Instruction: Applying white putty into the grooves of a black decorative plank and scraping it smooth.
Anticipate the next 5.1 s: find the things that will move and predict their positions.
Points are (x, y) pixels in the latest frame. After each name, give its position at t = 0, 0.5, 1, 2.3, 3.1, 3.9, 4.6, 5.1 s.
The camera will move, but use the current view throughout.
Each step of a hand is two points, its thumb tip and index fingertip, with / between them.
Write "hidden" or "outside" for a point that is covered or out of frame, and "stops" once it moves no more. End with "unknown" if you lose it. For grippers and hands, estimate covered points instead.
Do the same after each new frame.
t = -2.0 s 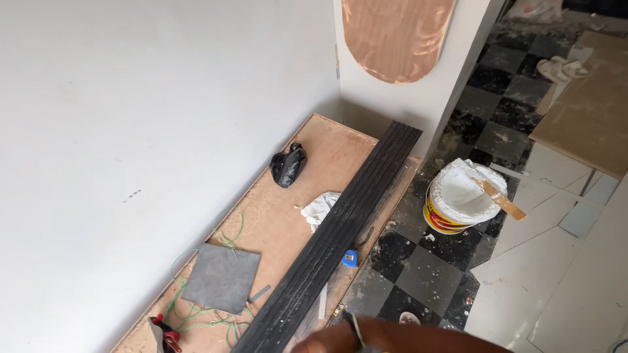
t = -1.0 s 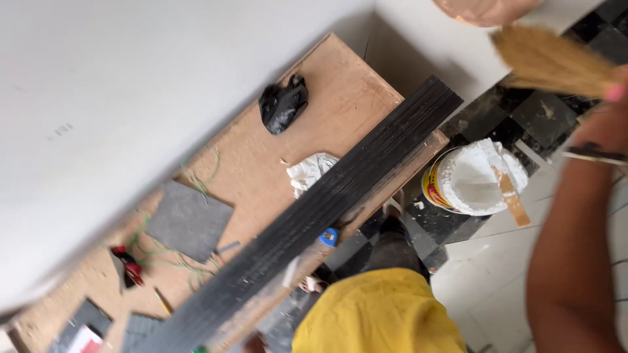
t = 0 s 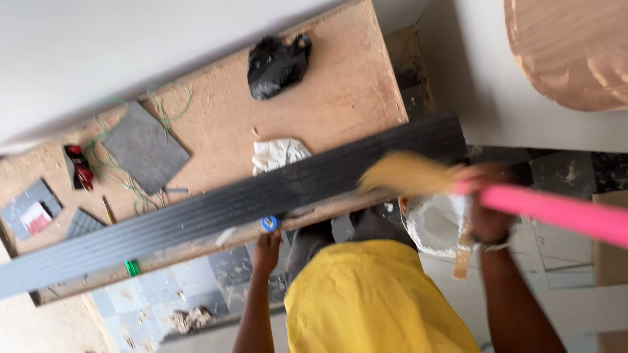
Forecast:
grass broom with pink handle: (466, 186) (544, 188) (433, 165) (203, 199) (162, 163) (84, 258) (67, 287) (94, 290)
left hand: (279, 232)/(279, 237) (273, 249)/(270, 249) (275, 255)/(270, 254) (186, 281)/(196, 278) (144, 276)/(148, 268) (124, 306)/(121, 297) (87, 269)/(74, 256) outside
right hand: (472, 182)/(465, 175) (584, 180)/(575, 181) (465, 149)/(461, 148) (203, 181)/(214, 179) (167, 138)/(164, 140) (63, 250)/(75, 239) (64, 284)/(76, 268) (111, 276)/(121, 268)

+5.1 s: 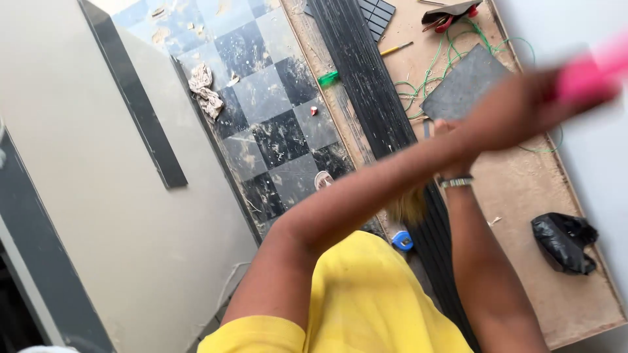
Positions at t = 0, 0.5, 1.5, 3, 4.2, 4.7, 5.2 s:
grass broom with pink handle: (461, 149) (416, 186) outside outside outside outside outside
right hand: (435, 126)/(438, 131) (438, 106)/(447, 106) outside outside outside outside outside

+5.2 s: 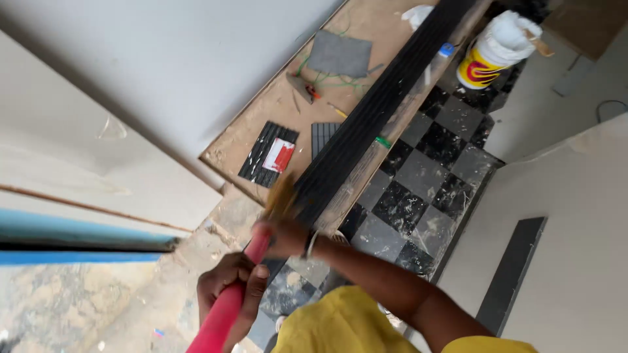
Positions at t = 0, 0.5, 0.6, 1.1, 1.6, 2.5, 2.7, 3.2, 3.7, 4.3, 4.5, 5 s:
grass broom with pink handle: (263, 235) (235, 254) (256, 282) (227, 260) (305, 230) (257, 283) (260, 260) (256, 263) (286, 212) (296, 246) (373, 171) (413, 163)
left hand: (261, 267)/(249, 287) (266, 263)/(256, 271) (239, 276)/(232, 275) (250, 268)/(234, 281) (256, 306)/(234, 311) (288, 302)/(273, 300) (284, 290)/(267, 301) (270, 268)/(255, 272) (275, 270)/(255, 285) (350, 222)/(326, 224) (367, 200)/(354, 205) (464, 139)/(446, 143)

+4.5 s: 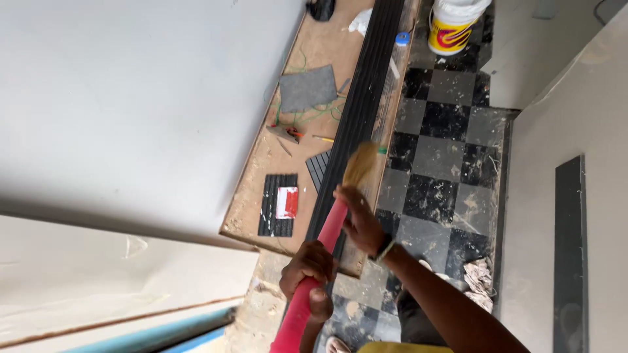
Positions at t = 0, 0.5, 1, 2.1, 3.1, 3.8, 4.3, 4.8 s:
grass broom with pink handle: (341, 199) (378, 174) (398, 89) (389, 34) outside outside outside outside
left hand: (326, 284)/(324, 277) (418, 122)/(402, 132) (450, 62)/(439, 79) outside outside outside outside outside
right hand: (336, 214)/(334, 194) (363, 248)/(357, 242) (402, 104)/(394, 87) (394, 31)/(387, 42) outside outside outside outside

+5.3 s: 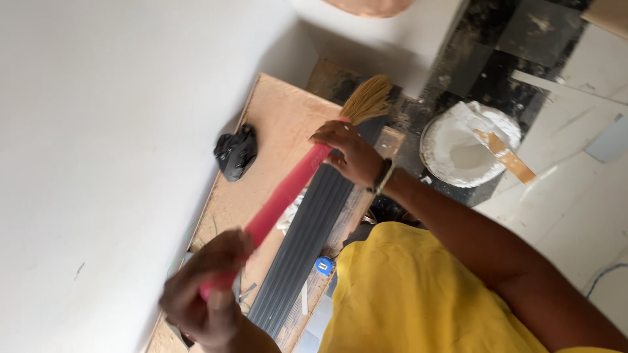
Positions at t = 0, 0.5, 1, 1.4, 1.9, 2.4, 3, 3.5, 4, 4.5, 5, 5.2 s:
grass broom with pink handle: (332, 135) (281, 129) (280, 139) stops
flat wooden putty stick: (496, 147) (496, 147) (496, 147) (508, 182) (481, 209) (484, 208) (508, 178) (517, 197) (497, 223) (501, 199) (537, 192) (559, 188)
left hand: (230, 272)/(242, 259) (210, 230)/(203, 226) (318, 191)/(320, 190) (464, 202)/(460, 203) (478, 215)/(473, 215) (435, 235)/(430, 236) (434, 262)/(433, 265) (459, 265)/(460, 268) (474, 288)/(474, 284) (486, 269)/(474, 260) (505, 264)/(499, 254) (509, 271)/(495, 246)
right hand: (325, 158)/(311, 140) (334, 166)/(331, 152) (516, 248)/(527, 248) (519, 227)/(535, 225) (499, 254)/(500, 257) (502, 246)/(501, 251) (508, 185)/(514, 194) (539, 218)/(541, 231) (484, 284)/(475, 282) (479, 254)/(485, 250) (499, 260)/(497, 256) (519, 243)/(514, 239)

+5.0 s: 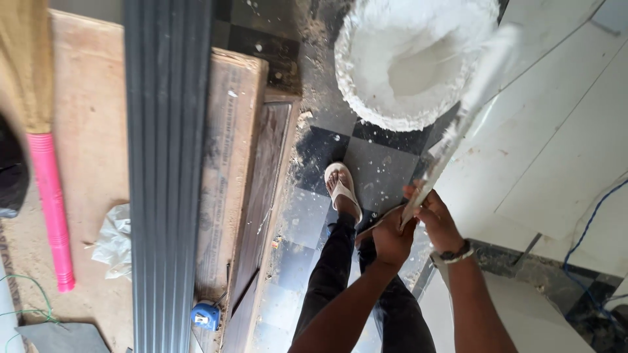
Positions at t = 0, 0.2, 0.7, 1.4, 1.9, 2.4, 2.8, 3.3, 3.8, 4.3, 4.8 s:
flat wooden putty stick: (459, 127) (492, 143) (472, 187) (219, 100) (200, 212) (198, 261) (203, 316) outside outside outside outside
left hand: (416, 218)/(410, 203) (418, 239)/(400, 211) (396, 272)/(391, 251) (296, 291)/(285, 273) (296, 311)/(290, 296) outside/(259, 348) outside outside outside outside outside
right hand: (412, 205)/(412, 191) (429, 212)/(426, 187) (421, 244)/(413, 207) (297, 185)/(304, 163) (279, 259)/(285, 241) (261, 313)/(268, 299) outside/(270, 346) outside outside outside outside

